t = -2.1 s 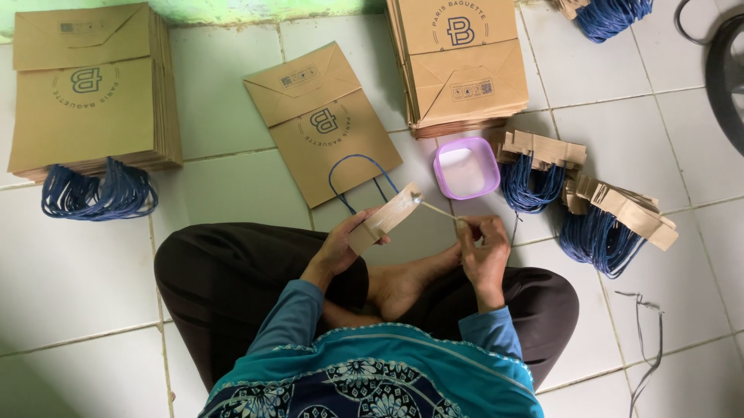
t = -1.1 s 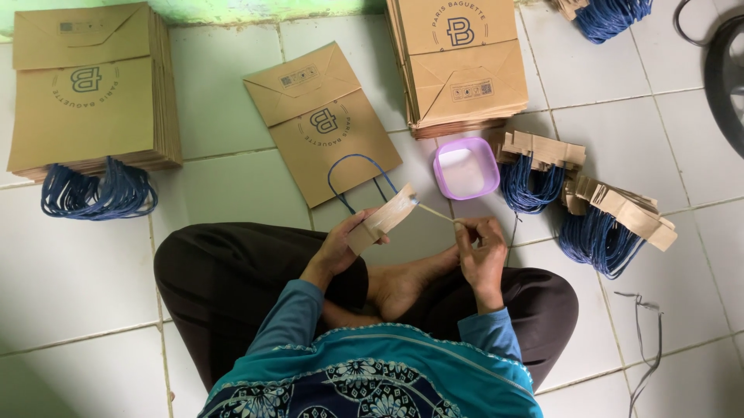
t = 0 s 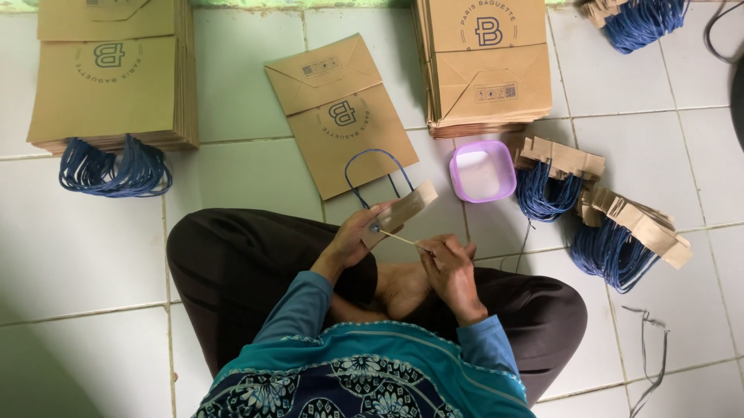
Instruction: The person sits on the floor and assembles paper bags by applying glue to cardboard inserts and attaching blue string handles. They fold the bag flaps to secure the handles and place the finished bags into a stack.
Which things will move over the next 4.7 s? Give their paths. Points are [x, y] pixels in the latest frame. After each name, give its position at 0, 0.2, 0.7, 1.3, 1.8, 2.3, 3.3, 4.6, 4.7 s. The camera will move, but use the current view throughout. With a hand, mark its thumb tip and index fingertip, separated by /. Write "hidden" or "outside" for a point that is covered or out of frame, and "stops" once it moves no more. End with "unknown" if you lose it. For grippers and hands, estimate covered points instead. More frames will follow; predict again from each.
cardboard insert with blue string handle: [399, 214] [400, 211] [400, 209] [399, 208] [398, 208] [395, 206] [394, 207] [391, 201] [391, 201]
thin wooden glue stick: [399, 238] [423, 222] [414, 228] [419, 222] [420, 228] [405, 238] [425, 231] [386, 243] [387, 243]
left hand: [379, 203]/[398, 198] [379, 206]/[397, 200] [378, 204]/[396, 203] [379, 203]/[394, 203] [379, 204]/[396, 200] [378, 205]/[391, 196] [377, 206]/[393, 199] [363, 195]/[385, 183] [362, 196]/[384, 184]
right hand: [417, 245]/[418, 243] [443, 233]/[444, 232] [433, 239]/[433, 234] [436, 237]/[436, 232] [437, 238]/[441, 239] [427, 246]/[425, 243] [447, 242]/[442, 241] [407, 250]/[406, 249] [408, 249]/[408, 247]

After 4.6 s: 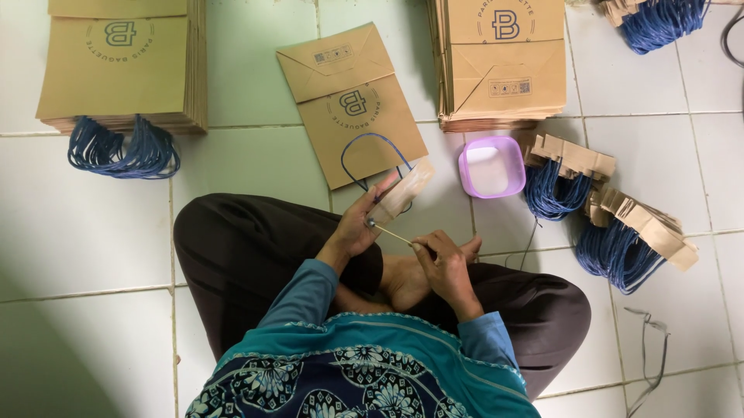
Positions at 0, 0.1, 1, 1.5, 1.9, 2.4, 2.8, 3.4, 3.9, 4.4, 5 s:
cardboard insert with blue string handle: [400, 193] [400, 192] [400, 196] [399, 193] [392, 190] [381, 176] [377, 180] [424, 189] [416, 187] [461, 186] [475, 174]
thin wooden glue stick: [394, 235] [395, 234] [410, 227] [405, 233] [427, 220] [490, 176] stops
left hand: [372, 186]/[394, 174] [371, 186]/[392, 175] [373, 187]/[394, 181] [372, 186]/[393, 180] [367, 184]/[386, 172] [353, 176]/[364, 158] [348, 177]/[360, 160] [408, 222]/[424, 201] [406, 217]/[421, 201] [405, 228]/[422, 216] [365, 175]/[365, 170]
right hand: [414, 242]/[413, 241] [416, 242]/[415, 239] [430, 235]/[430, 234] [428, 240]/[426, 237] [446, 230]/[445, 231] [430, 215]/[435, 202] [373, 245]/[357, 228] [450, 205]/[424, 212] [399, 231]/[394, 228] [426, 221]/[431, 209] [482, 208]/[487, 209]

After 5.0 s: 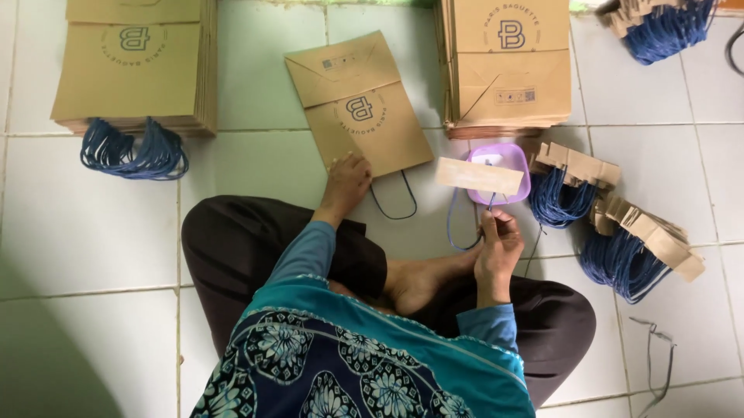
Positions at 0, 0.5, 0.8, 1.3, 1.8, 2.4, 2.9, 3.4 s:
cardboard insert with blue string handle: [479, 178] [406, 198] stops
brown Paris Baguette paper bag: [359, 109] [377, 124] stops
left hand: [369, 178]/[369, 173] [379, 182]/[378, 181] [377, 184]/[378, 182] [380, 188]/[381, 186] [380, 195]/[381, 194] [381, 196]/[383, 191] [378, 202]/[382, 195] [370, 194]/[379, 192]
right hand: [486, 212]/[490, 213] [433, 222]/[436, 219] [425, 219]/[428, 215] [422, 208]/[424, 205] [420, 208]/[422, 203] [420, 210]/[422, 205] [421, 210]/[422, 204] [425, 205]/[422, 201]

